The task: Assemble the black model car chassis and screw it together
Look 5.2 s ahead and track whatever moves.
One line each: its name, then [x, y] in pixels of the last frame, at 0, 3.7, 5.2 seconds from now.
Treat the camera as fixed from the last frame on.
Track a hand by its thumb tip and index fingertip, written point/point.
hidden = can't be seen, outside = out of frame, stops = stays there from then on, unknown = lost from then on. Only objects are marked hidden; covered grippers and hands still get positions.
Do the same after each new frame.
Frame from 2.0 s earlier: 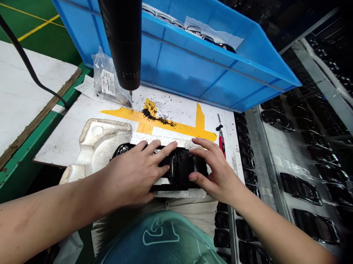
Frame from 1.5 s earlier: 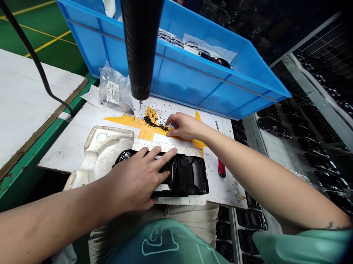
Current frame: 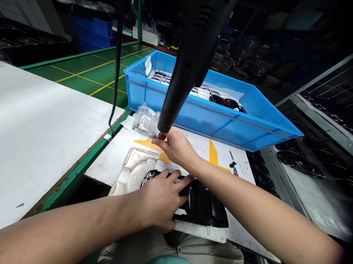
black electric screwdriver: [190, 59] [276, 126] hidden
left hand: [177, 222]/[183, 199] [183, 230]/[190, 199] [191, 182]/[186, 186]
right hand: [153, 140]/[159, 141] [302, 127]/[252, 123] unknown

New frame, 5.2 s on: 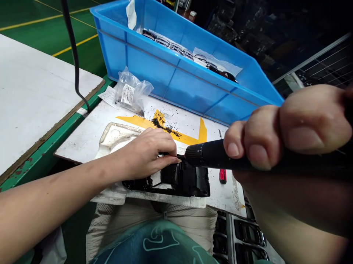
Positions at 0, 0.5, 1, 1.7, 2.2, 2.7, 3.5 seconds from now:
black electric screwdriver: hidden hidden [275, 174] [226, 170] [221, 166] [207, 167] [210, 174]
left hand: [178, 157]/[173, 162] [177, 159]/[173, 163] [168, 201]/[176, 148] [161, 192]/[172, 150] stops

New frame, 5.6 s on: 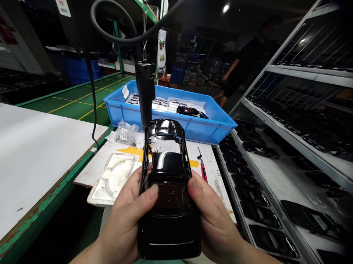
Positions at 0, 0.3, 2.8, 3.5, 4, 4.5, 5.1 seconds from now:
black model car body: [168, 183] [161, 191] [160, 204] [166, 206] [169, 184] [166, 182] [165, 181]
left hand: [157, 182]/[160, 162] [146, 170]/[170, 164] [141, 198]/[173, 193] [150, 192]/[163, 195] [149, 173]/[153, 165] [174, 191]/[162, 177] [172, 187]/[163, 182]
right hand: [188, 174]/[171, 161] [179, 176]/[164, 168] [179, 222]/[179, 153] [176, 189]/[175, 177] [173, 181]/[176, 166] [168, 188]/[169, 176] [167, 189]/[168, 178]

